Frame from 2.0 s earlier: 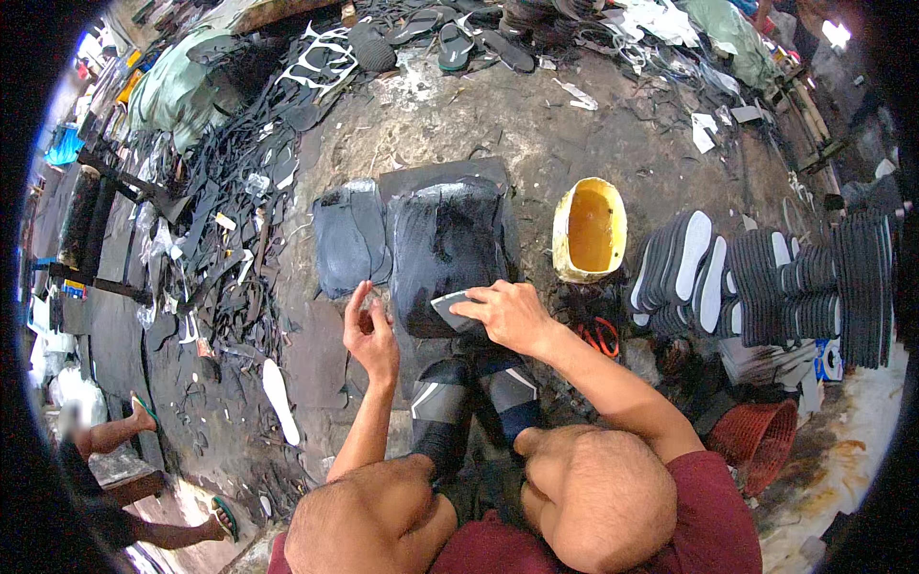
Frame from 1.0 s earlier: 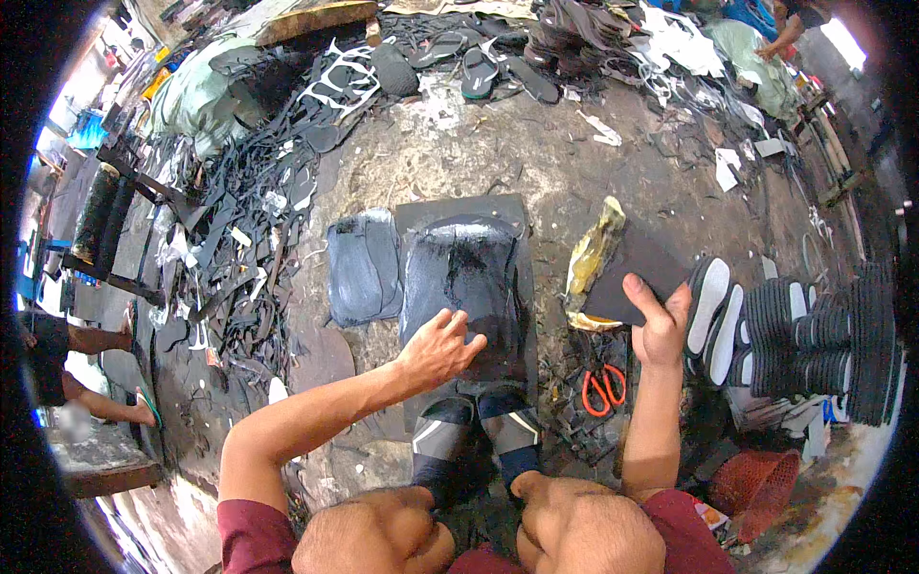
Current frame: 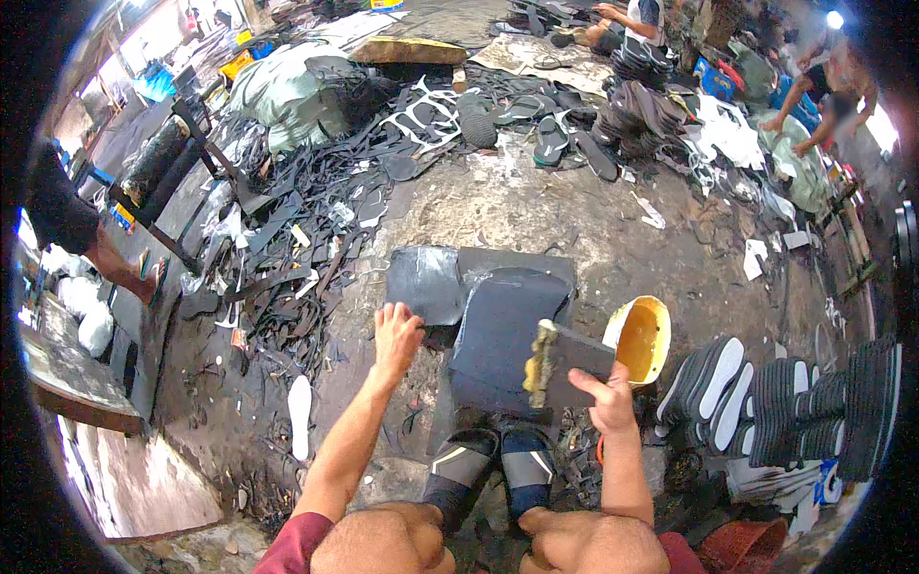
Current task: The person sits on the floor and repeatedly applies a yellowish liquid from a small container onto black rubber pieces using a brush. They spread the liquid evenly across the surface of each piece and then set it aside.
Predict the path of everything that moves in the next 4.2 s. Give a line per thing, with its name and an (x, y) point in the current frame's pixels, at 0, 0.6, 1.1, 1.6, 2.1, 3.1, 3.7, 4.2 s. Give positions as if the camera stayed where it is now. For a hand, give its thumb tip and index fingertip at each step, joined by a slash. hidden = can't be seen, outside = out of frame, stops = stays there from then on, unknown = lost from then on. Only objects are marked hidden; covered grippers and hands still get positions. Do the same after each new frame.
flat dark glue spreader: (570, 366) (538, 295) (525, 282) (469, 400) (529, 313) (525, 364) (679, 321) (666, 338)
black rubber sheet: (503, 337) (503, 337) (503, 337) (503, 337) (503, 337) (503, 337) (524, 336) (523, 337)
left hand: (423, 329)/(424, 316) (496, 425)/(514, 398) (513, 403)/(531, 378) (527, 486)/(548, 474) (518, 418)/(534, 393) (476, 376)/(487, 362) (498, 384)/(516, 360) (507, 378)/(525, 362)
right hand: (573, 377)/(578, 352) (523, 289)/(526, 276) (529, 293)/(517, 277) (491, 406)/(474, 387) (549, 300)/(527, 297) (544, 373)/(524, 363) (669, 334)/(676, 308) (663, 345)/(669, 333)

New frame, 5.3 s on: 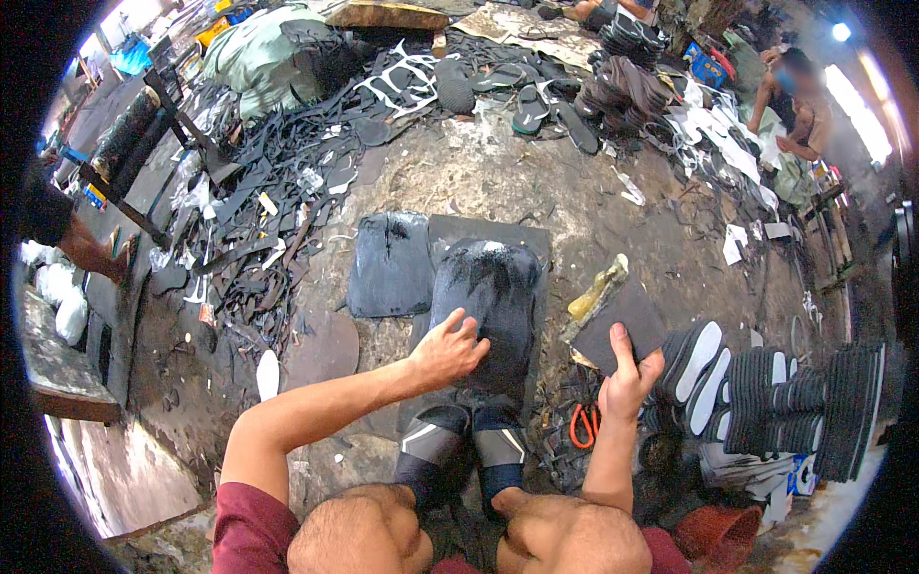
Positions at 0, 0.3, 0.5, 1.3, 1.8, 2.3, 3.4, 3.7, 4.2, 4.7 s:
flat dark glue spreader: (617, 321) (631, 323) (631, 325) (637, 311) (515, 273) (490, 268) (497, 265) (496, 268) (483, 250) (422, 392)
black rubber sheet: (484, 313) (491, 299) (492, 257) (392, 258) (392, 258) (389, 262) (390, 254) (396, 265) stops
black rubber sheet: hidden hidden (483, 332) (482, 298) (481, 312) stops
left hand: (461, 366)/(481, 340) (469, 346)/(469, 337) (472, 234)/(474, 228) (481, 359)/(477, 317) (481, 384)/(486, 364) (368, 267)/(350, 272) (364, 250)/(354, 228) (463, 382)/(474, 355) (477, 391)/(496, 368) (508, 476)/(532, 459)
right hand: (617, 330)/(630, 314) (629, 334)/(644, 320) (633, 334)/(649, 320) (635, 321)/(654, 303) (525, 264)/(538, 241) (505, 275)/(514, 254) (510, 272)/(525, 252) (507, 261)/(519, 240) (484, 268)/(472, 252) (441, 391)/(421, 369)

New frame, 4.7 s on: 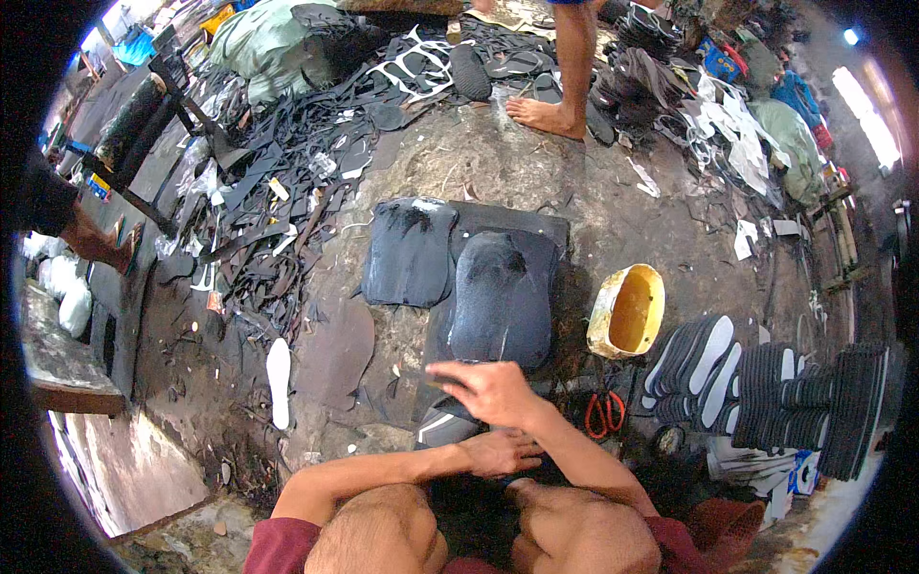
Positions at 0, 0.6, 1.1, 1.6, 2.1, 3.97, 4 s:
flat dark glue spreader: (448, 382) (514, 257) (551, 260) (531, 342) (508, 312) (636, 317) (644, 313)
left hand: (527, 467)/(550, 451) (504, 380)/(518, 359) (500, 376)/(519, 354) (471, 346)/(480, 327) (459, 340)/(457, 317) (493, 374)/(504, 350) (489, 375)/(501, 351)
right hand: (466, 381)/(448, 359) (533, 266)/(514, 262) (561, 267)/(555, 244) (556, 356)/(536, 338) (529, 336)/(518, 322) (648, 311)/(666, 300) (659, 308)/(677, 297)

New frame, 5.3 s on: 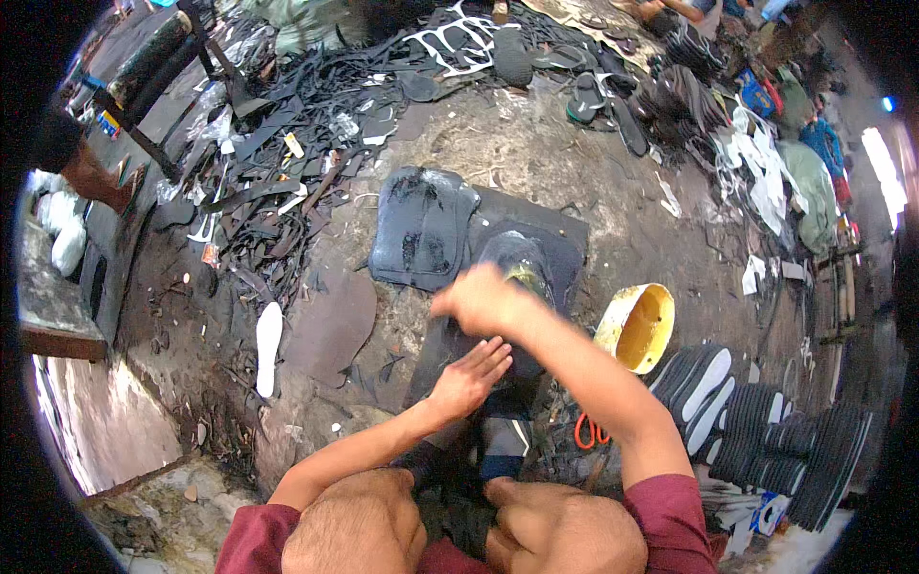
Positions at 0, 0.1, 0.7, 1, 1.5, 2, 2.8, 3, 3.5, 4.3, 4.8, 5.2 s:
flat dark glue spreader: hidden hidden (459, 364) (524, 280) (583, 260) (576, 263) (639, 322) (698, 295) (674, 315) (544, 261) (490, 228) (440, 367)
black rubber sheet: (517, 287) (517, 287) (517, 287) (517, 287) (517, 287) (517, 287) (517, 287) (517, 287) (539, 216) (433, 230) stops
left hand: (486, 384)/(505, 362) (489, 382)/(509, 357) (541, 449)/(554, 432) (512, 384)/(525, 360) (504, 383)/(519, 365) (494, 373)/(511, 358) (479, 350)/(507, 316) (481, 353)/(526, 329) (496, 199)/(507, 190) (485, 367)/(500, 344) (487, 374)/(510, 348) (506, 452)/(537, 448)
right hand: (469, 314)/(447, 309) (454, 343)/(425, 340) (482, 378)/(463, 358) (553, 273)/(528, 264) (598, 278)/(579, 258) (582, 277)/(579, 252) (634, 354)/(643, 323) (693, 317)/(707, 290) (665, 328)/(677, 310) (562, 248)/(575, 232) (510, 254)/(495, 240) (463, 376)/(450, 358)

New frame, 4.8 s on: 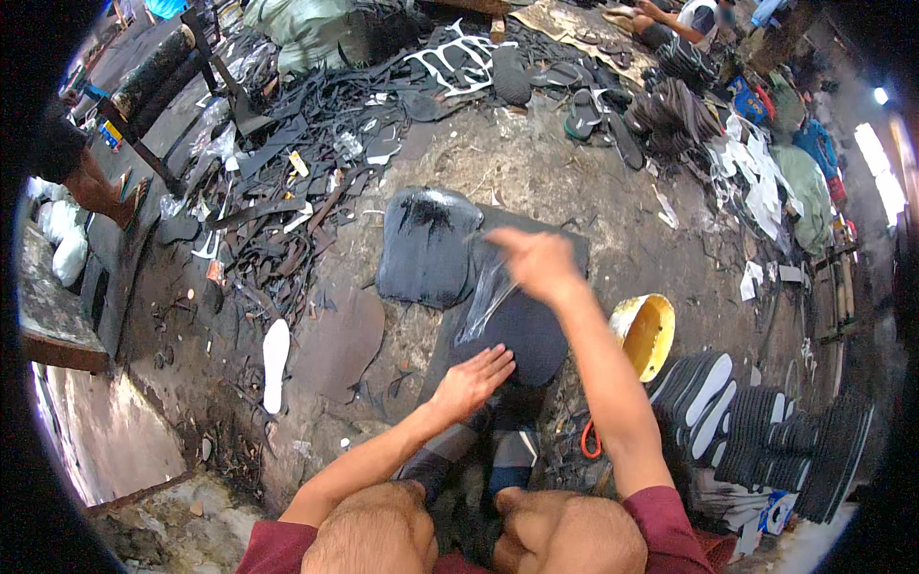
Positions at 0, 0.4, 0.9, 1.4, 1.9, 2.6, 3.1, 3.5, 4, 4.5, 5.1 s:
flat dark glue spreader: (488, 247) (445, 382) (537, 243) (559, 334) (563, 261) (587, 355) (651, 329) (649, 327) (547, 282) (466, 276) (444, 394)
black rubber sheet: (514, 316) (514, 316) (514, 316) (514, 316) (514, 316) (514, 316) (534, 281) (447, 204) (430, 245) stops
left hand: (490, 388)/(511, 362) (512, 464)/(542, 458) (518, 398)/(537, 380) (513, 392)/(535, 377) (508, 389)/(530, 376) (468, 361)/(488, 336) (488, 265)/(495, 253) (408, 252)/(413, 245) (484, 390)/(507, 365) (486, 389)/(509, 364) (508, 465)/(537, 455)
right hand: (508, 271)/(493, 258) (467, 391)/(454, 373) (555, 254)/(531, 242) (583, 341)/(571, 320) (563, 275)/(561, 256) (584, 379)/(588, 354) (645, 331)/(655, 316) (641, 332)/(651, 321) (564, 272)/(574, 260) (487, 294)/(471, 279) (467, 394)/(454, 370)

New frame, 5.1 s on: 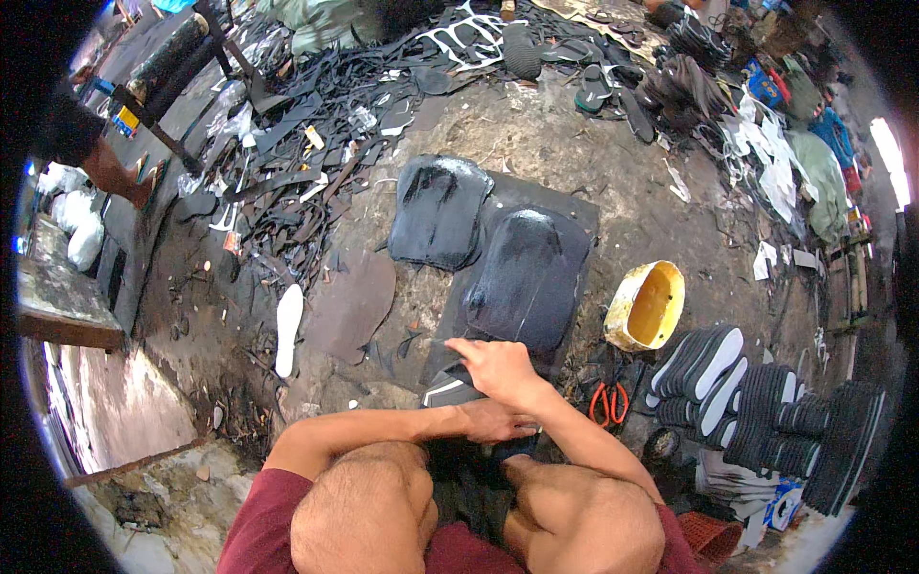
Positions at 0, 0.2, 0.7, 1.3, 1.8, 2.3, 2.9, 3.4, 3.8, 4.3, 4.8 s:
flat dark glue spreader: (451, 353) (547, 232) (540, 239) (531, 274) (519, 326) (674, 279) (658, 297) (526, 327) (487, 332) (553, 310) (659, 299)
black rubber sheet: (526, 278) (526, 278) (526, 278) (526, 278) (526, 278) (536, 278) (533, 251) (526, 245) (553, 139) (450, 209) (450, 209)
left hand: (516, 432)/(545, 423) (519, 380)/(541, 360) (510, 361)/(529, 344) (506, 352)/(522, 333) (470, 327)/(482, 312) (487, 329)/(512, 306) (490, 281)/(490, 279) (493, 264)/(486, 261) (495, 119)/(499, 109) (413, 260)/(400, 243) (504, 348)/(522, 333)
right hand: (474, 353)/(462, 329) (566, 260)/(554, 234) (568, 239)/(545, 234) (539, 295)/(530, 286) (540, 340)/(526, 325) (668, 295)/(678, 273) (649, 302)/(662, 290) (541, 343)/(538, 317) (494, 339)/(495, 312) (568, 321)/(574, 299) (661, 305)/(674, 303)

